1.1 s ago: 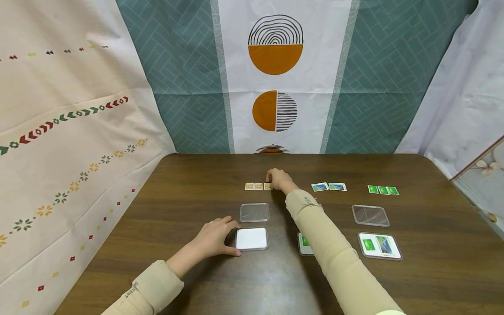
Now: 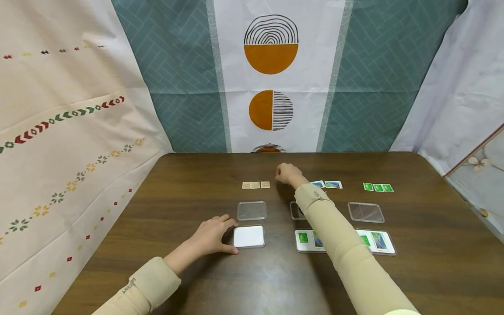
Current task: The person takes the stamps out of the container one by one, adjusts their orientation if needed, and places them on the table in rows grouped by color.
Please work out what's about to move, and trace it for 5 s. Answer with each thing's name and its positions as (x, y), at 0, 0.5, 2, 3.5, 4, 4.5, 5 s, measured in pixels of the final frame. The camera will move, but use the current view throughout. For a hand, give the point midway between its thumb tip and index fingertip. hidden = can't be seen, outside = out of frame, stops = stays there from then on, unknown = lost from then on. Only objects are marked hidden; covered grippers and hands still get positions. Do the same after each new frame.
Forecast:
left hand: (236, 240) (235, 239) (240, 235) (278, 231) (290, 233) (296, 235) (300, 240)
right hand: (276, 179) (281, 181) (295, 183) (316, 193) (317, 206) (319, 216) (316, 225)

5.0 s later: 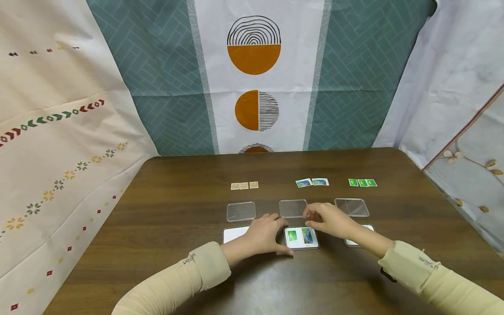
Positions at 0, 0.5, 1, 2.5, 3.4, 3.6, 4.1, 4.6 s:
right hand: (304, 223) (298, 228) (296, 232) (292, 232) stops

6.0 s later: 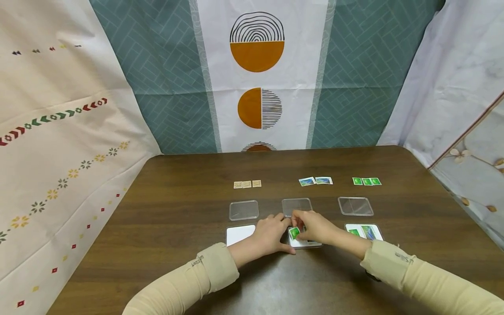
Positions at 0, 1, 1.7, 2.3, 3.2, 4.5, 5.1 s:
small green stamp: (295, 233) (297, 231) (300, 228) (307, 224) (318, 213) (334, 192) (338, 182)
right hand: (294, 234) (296, 231) (300, 228) (306, 224) (318, 213) (334, 192) (337, 181)

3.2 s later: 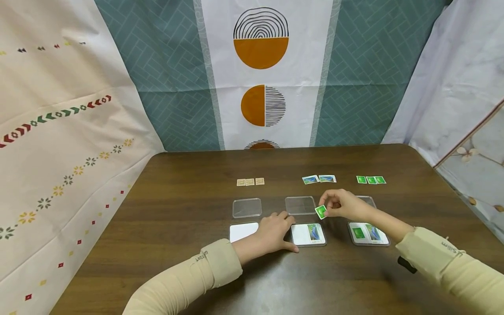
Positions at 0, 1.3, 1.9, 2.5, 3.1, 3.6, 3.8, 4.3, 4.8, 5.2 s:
small green stamp: (321, 212) (338, 191) (342, 181) (349, 176) (353, 174) (352, 178) stops
right hand: (321, 212) (338, 191) (341, 180) (348, 175) (352, 173) (352, 176) stops

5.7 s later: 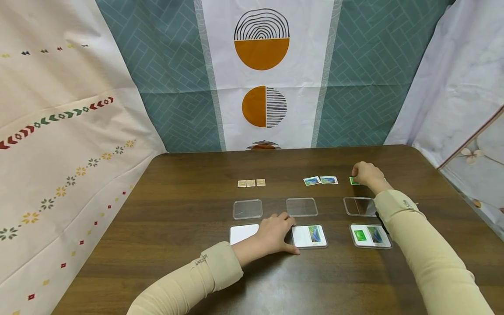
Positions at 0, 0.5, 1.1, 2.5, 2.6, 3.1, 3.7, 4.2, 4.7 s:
right hand: (353, 179) (355, 179) (350, 180) (335, 198) (333, 200) (326, 211) (318, 225) (313, 233) (313, 236)

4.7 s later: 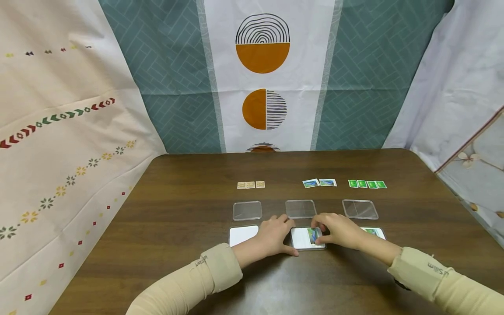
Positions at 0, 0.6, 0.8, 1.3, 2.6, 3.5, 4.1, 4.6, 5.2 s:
blue-green landscape stamp: (313, 236) (314, 235) (314, 235) (313, 235) (316, 233) (318, 222) (315, 216) (311, 208) (305, 202)
right hand: (312, 237) (313, 236) (313, 235) (313, 235) (316, 229) (315, 220) (312, 213) (308, 205) (303, 199)

